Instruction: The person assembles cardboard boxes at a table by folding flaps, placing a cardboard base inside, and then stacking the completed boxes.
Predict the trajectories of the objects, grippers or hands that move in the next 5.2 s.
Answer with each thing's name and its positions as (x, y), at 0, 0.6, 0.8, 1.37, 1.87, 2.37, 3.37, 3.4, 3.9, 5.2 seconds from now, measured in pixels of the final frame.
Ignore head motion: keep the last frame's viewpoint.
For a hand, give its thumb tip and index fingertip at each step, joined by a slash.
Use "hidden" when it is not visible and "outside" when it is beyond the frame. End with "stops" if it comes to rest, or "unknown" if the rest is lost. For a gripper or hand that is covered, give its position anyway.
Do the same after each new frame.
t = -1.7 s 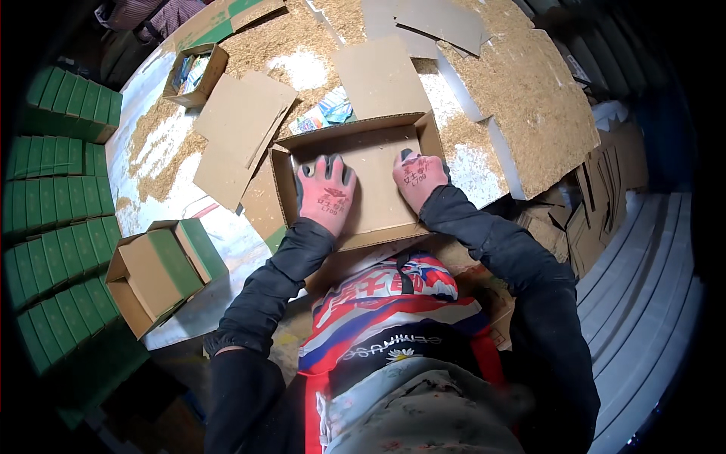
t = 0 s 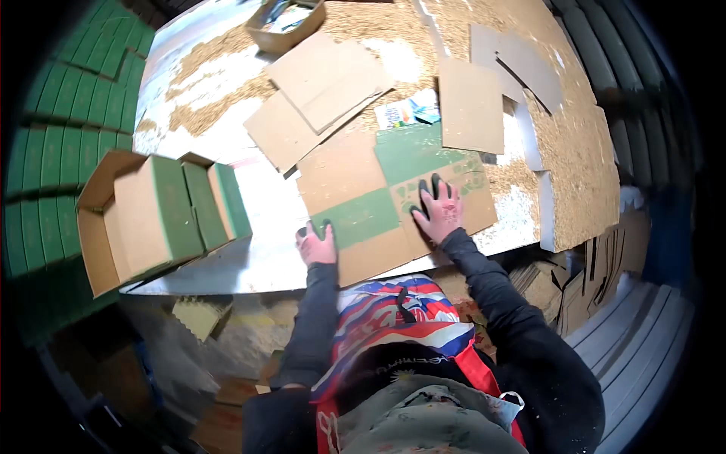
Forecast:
green and brown cardboard box: (391, 202) (424, 161) (385, 189) (425, 178) (410, 180) (371, 179) (400, 184) (404, 181) (355, 172) (355, 172)
white foam tray with husks: (581, 199) (581, 199) (581, 199) (581, 199) (581, 199) (581, 199) (532, 198) (525, 186) (445, 174) (459, 181)
flat cardboard sheet: (471, 106) (471, 106) (471, 106) (471, 106) (471, 106) (471, 106) (471, 106) (471, 106) (471, 106) (492, 89)
left hand: (331, 226)/(307, 219) (333, 175)/(343, 162) (354, 182)/(357, 156) (409, 179)/(427, 159) (318, 179)/(304, 144) (316, 156)/(300, 141) (338, 154)/(326, 132) (346, 147)/(333, 127) (354, 144)/(349, 140) (435, 163)/(425, 149)
right hand: (420, 208)/(426, 186) (458, 168)/(448, 144) (471, 230)/(464, 214) (498, 241)/(483, 181) (467, 165)/(472, 136) (549, 204)/(566, 204) (570, 233)/(568, 225) (572, 226)/(568, 217) (506, 171)/(504, 155) (554, 165)/(562, 153)

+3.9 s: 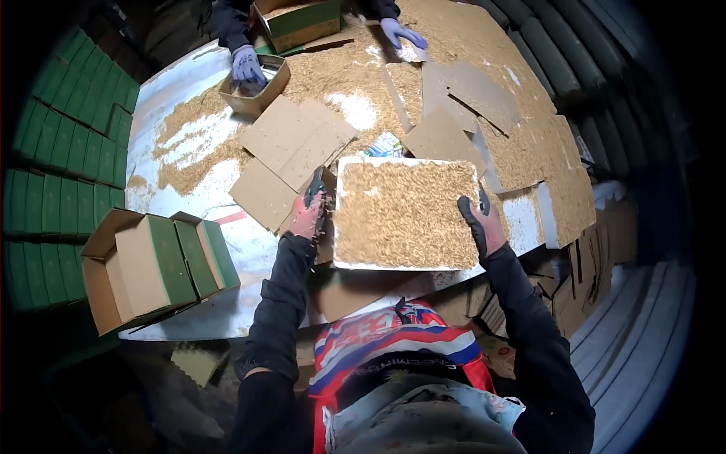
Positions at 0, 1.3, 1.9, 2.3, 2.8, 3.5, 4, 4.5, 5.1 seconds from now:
green and brown cardboard box: (327, 221) (327, 221) (399, 223) (391, 224) (160, 195) (119, 264) stops
green and brown cardboard box: (357, 284) (357, 284) (357, 284) (357, 284) (357, 284) (369, 234) (412, 216) (385, 183) (395, 184)
flat cardboard sheet: (442, 138) (437, 131) (392, 220) (389, 227) (389, 227) hidden hidden hidden hidden
left hand: (324, 196)/(320, 192) (396, 206)/(386, 194) (312, 122)/(299, 117) (360, 229)/(340, 211) (120, 335)/(116, 321) (320, 280)/(297, 277) (273, 249)/(277, 242) (302, 173)/(300, 134) (304, 134)/(282, 110)
right hand: (462, 203)/(461, 188) (498, 192)/(500, 181) (408, 255)/(403, 250) (437, 232)/(444, 209) (244, 192)/(245, 153) (397, 243)/(399, 226) (424, 215)/(426, 207) (450, 236)/(444, 230) (422, 203)/(457, 169)

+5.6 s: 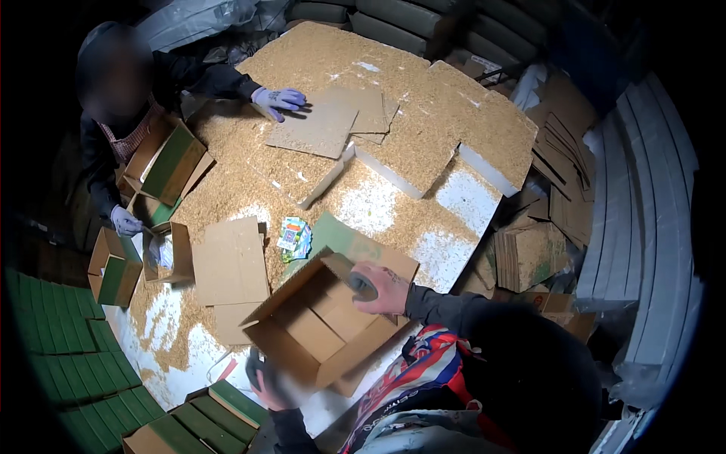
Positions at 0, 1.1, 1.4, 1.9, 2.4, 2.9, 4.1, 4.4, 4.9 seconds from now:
green and brown cardboard box: (323, 320) (333, 304) stops
white foam tray with husks: (408, 153) (272, 297) (337, 296) (335, 299) (322, 309) (322, 309) hidden hidden hidden
flat cardboard sheet: (230, 261) (230, 261) (230, 261) (230, 261) (230, 261) (116, 350) (314, 319) (335, 323) (332, 297)
flat cardboard sheet: hidden hidden hidden hidden hidden hidden (371, 198) (385, 128) (330, 127)
flat cardboard sheet: (233, 323) (233, 323) (233, 323) (233, 323) (248, 348) (215, 318) stops
small colorful packet: hidden hidden hidden (283, 239) (300, 235) (319, 297) hidden hidden hidden
left hand: (259, 368)/(253, 353) (259, 327)/(260, 316) (273, 323)/(263, 310) (262, 316)/(249, 307) (227, 352)/(220, 345) (143, 394)/(125, 385) (295, 406)/(299, 391) (330, 391)/(332, 373) (284, 367)/(297, 354)
right hand: (358, 303)/(353, 272) (358, 268)/(335, 255) (370, 264)/(366, 237) (343, 289)/(332, 277) (300, 240)/(298, 229) (337, 301)/(317, 285) (419, 209)/(393, 206) (425, 146)/(418, 118) (372, 246)/(356, 220)

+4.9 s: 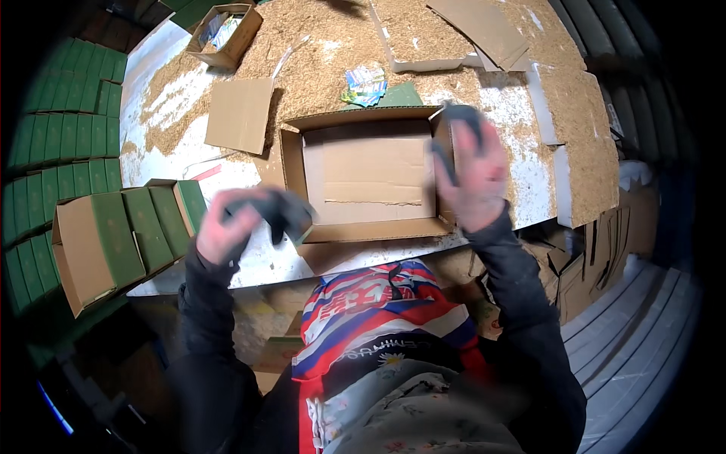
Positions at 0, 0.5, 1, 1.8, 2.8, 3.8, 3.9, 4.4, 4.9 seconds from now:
green and brown cardboard box: (369, 176) (335, 164) (64, 275) (67, 267) stops
green and brown cardboard box: (344, 223) (344, 223) (344, 223) (355, 167) (405, 183) (376, 137) (363, 132) (396, 138) (435, 136)
white foam tray with husks: (588, 182) (588, 182) (588, 182) (588, 182) (588, 182) (588, 182) (588, 182) (562, 190) (401, 106)
left hand: (274, 197)/(295, 193) (265, 207)/(247, 190) (106, 291)/(97, 291) (276, 180)/(257, 162) (403, 123)/(422, 97) (309, 111)/(288, 90) (283, 114)/(263, 98) (307, 123)/(295, 100) (345, 115)/(337, 99)
right hand: (455, 146)/(465, 109) (416, 149)/(409, 126) (74, 239)/(74, 202) (430, 207)/(426, 146) (494, 179)/(466, 132) (490, 136)/(497, 121) (577, 174)/(587, 179) (588, 222)/(580, 213) (484, 119)/(469, 109)

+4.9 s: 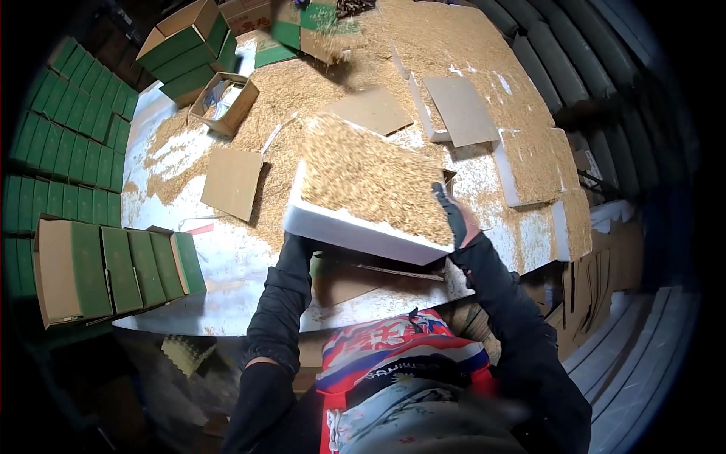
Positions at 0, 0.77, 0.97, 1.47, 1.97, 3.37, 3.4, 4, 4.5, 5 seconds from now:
green and brown cardboard box: (374, 263) (374, 263) (374, 263) (374, 263) (374, 263) (31, 215) (20, 229) hidden hidden hidden
white foam tray with husks: (369, 187) (386, 212) (386, 212) (386, 212) (386, 212) hidden hidden hidden hidden hidden
flat cardboard sheet: (231, 183) (240, 177) (243, 177) (220, 185) (181, 184) hidden hidden hidden hidden hidden
small colorful packet: hidden (350, 163) (348, 156) (344, 137) (339, 113) hidden hidden hidden hidden hidden
left hand: (323, 193)/(318, 178) (236, 209)/(220, 226) (234, 206)/(234, 207) (225, 224)/(218, 222) (213, 255)/(197, 243) (63, 345)/(62, 339) (57, 344)/(58, 336) (217, 245)/(184, 245) (527, 242)/(539, 228) (511, 247)/(512, 218)
right hand: (440, 195)/(429, 186) (351, 161)/(341, 148) (348, 153)/(344, 146) (345, 156)/(347, 151) (354, 131)/(350, 126) (71, 197)/(94, 151) (43, 210)/(68, 154) (304, 278)/(295, 242) (514, 272)/(513, 285) (527, 278)/(529, 282)

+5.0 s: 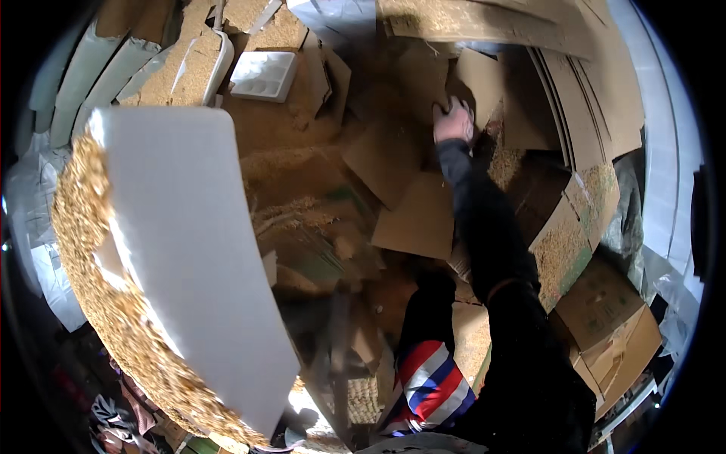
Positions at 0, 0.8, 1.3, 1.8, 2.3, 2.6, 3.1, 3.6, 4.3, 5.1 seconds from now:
bunch of cardboard sheets: (323, 79) (310, 89) (300, 68) hidden hidden outside hidden hidden hidden hidden
bunch of cardboard sheets: (417, 216) (417, 216) (417, 216) (417, 216) (417, 216) (417, 216) (436, 161) (408, 199) (364, 271) (363, 315)
left hand: (290, 423)/(240, 392) (295, 372)/(242, 346) (310, 380)/(260, 361) unknown
right hand: (439, 105)/(449, 97) (334, 100)/(354, 98) (334, 117)/(342, 99) unknown

